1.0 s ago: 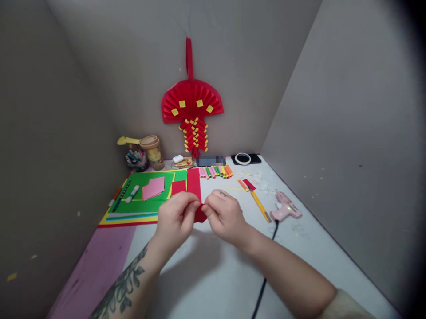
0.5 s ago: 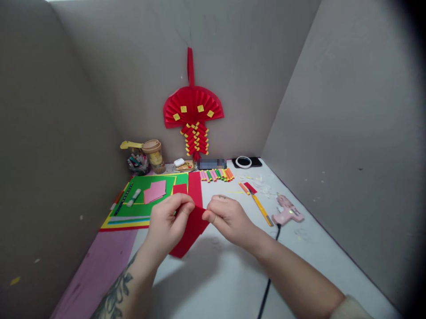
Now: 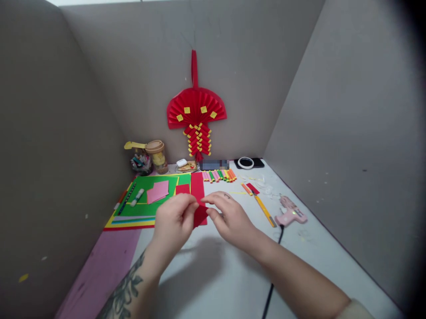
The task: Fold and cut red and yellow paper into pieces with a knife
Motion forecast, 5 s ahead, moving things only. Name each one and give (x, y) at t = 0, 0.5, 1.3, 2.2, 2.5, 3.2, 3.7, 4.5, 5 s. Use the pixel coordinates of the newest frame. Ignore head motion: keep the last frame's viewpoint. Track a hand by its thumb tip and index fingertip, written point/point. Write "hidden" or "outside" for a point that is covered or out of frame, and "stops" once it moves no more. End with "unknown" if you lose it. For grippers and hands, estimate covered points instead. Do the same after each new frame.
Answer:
folded red paper: (199, 215) (206, 238) (196, 237) (149, 246) (207, 243) (197, 234) (208, 233) (203, 235) (190, 227)
left hand: (195, 203)/(197, 209) (207, 217)/(208, 227) (196, 211)/(198, 221) (206, 219)/(206, 228) (209, 225)/(209, 235) (195, 212)/(198, 220) (206, 216)/(208, 224) (202, 211)/(205, 219) (184, 200)/(187, 206)
right hand: (210, 209)/(205, 209) (214, 220)/(220, 233) (207, 229)/(227, 237) (214, 222)/(208, 225) (215, 229)/(226, 244) (211, 228)/(224, 237) (210, 222)/(215, 223) (211, 217)/(220, 228) (212, 211)/(215, 220)

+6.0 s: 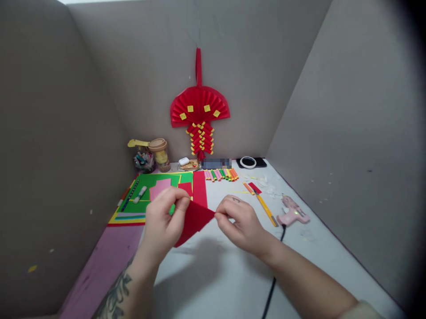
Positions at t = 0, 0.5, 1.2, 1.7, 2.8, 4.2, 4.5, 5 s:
folded red paper: (193, 220) (209, 233) (199, 219) (201, 208) (198, 205) (216, 200) (199, 208) (198, 207)
black thread snips: (229, 214) (229, 214) (229, 214) (229, 214) (229, 214) hidden (233, 214) (238, 197)
left hand: (178, 196)/(180, 202) (209, 208)/(210, 216) (196, 196)/(197, 200) (203, 198)/(204, 196) (195, 190)/(196, 186) (201, 218)/(188, 200) (204, 222)/(200, 212) (203, 223)/(199, 214)
right hand: (221, 213)/(223, 222) (216, 211)/(215, 220) (211, 208)/(210, 209) (219, 193)/(219, 194) (227, 188)/(227, 180) (227, 215)/(229, 217) (225, 224)/(223, 218) (257, 201)/(258, 195)

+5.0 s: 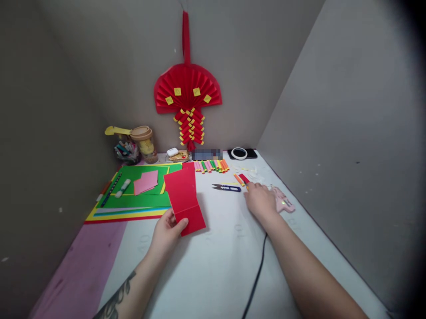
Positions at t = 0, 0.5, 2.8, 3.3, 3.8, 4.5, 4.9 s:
folded red paper: (185, 201) (180, 207) stops
yellow utility knife: (254, 192) (252, 184) (212, 229) stops
left hand: (190, 218)/(186, 208) (180, 220)/(170, 198) (181, 227)/(174, 222) (181, 225)/(175, 214) (179, 226)/(194, 223) (182, 224)/(198, 219) (187, 227)/(198, 220)
right hand: (246, 192)/(247, 187) (254, 192)/(255, 183) unknown

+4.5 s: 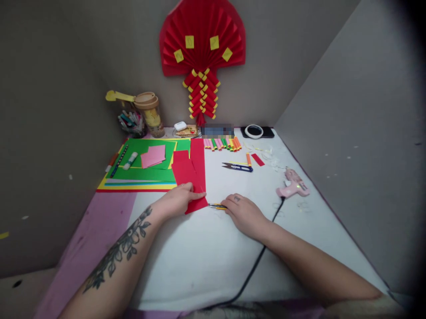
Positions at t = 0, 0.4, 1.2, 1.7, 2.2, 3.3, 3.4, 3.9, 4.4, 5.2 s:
yellow utility knife: (222, 206) (220, 207) (218, 211) (217, 212) (216, 215) (206, 218) (206, 219) (201, 220) (195, 243) (239, 183)
left hand: (189, 199)/(205, 195) (194, 202)/(205, 196) (194, 201)/(205, 195) (194, 201)/(205, 196) (195, 201)/(204, 197) (194, 201)/(205, 197) (195, 202)/(205, 197) (196, 201)/(205, 197) (194, 202)/(205, 196) (188, 202)/(185, 192)
right hand: (227, 209)/(221, 207) (223, 209)/(219, 206) (222, 212)/(219, 211) (221, 212)/(218, 211) (220, 213)/(216, 212) (212, 217)/(208, 217) (212, 217)/(208, 217) (208, 218)/(206, 220) (202, 238)/(199, 239) (225, 192)/(221, 184)

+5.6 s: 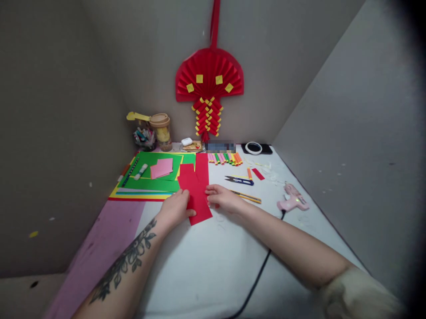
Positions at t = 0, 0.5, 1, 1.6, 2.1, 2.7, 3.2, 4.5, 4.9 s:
folded red paper: (196, 198) (193, 196) (224, 171) (215, 179) (208, 182) (209, 178) (200, 193) (202, 194) (201, 198)
left hand: (192, 213)/(188, 202) (193, 215)/(186, 203) (192, 187)/(191, 192) (209, 204)/(208, 207) (213, 207)/(213, 211) (190, 190)/(195, 187) (189, 208)/(186, 213) (188, 213)/(187, 217) (188, 212)/(185, 218)
right hand: (207, 200)/(205, 190) (202, 205)/(207, 204) (227, 182)/(228, 183) (218, 188)/(220, 189) (213, 190)/(217, 191) (213, 192)/(217, 197) (209, 204)/(209, 209) (210, 207)/(201, 201) (209, 204)/(205, 203)

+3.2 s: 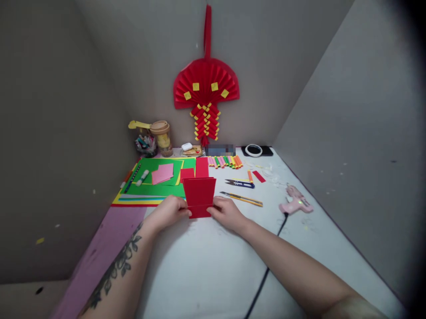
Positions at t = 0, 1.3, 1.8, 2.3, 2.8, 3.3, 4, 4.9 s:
folded red paper: (200, 198) (202, 199) (201, 202) (200, 196) (206, 197) (207, 197) (209, 198) (212, 210)
left hand: (189, 213)/(186, 218) (188, 218)/(187, 222) (188, 217)/(185, 223) (195, 216)/(201, 216) (201, 212)/(202, 215) (200, 204)/(202, 208) (203, 206)/(205, 206) (200, 207)/(204, 205)
right hand: (209, 208)/(209, 214) (210, 211)/(201, 206) (208, 209)/(205, 207) (211, 207)/(215, 209) (210, 204)/(210, 205) (210, 203)/(207, 199) stops

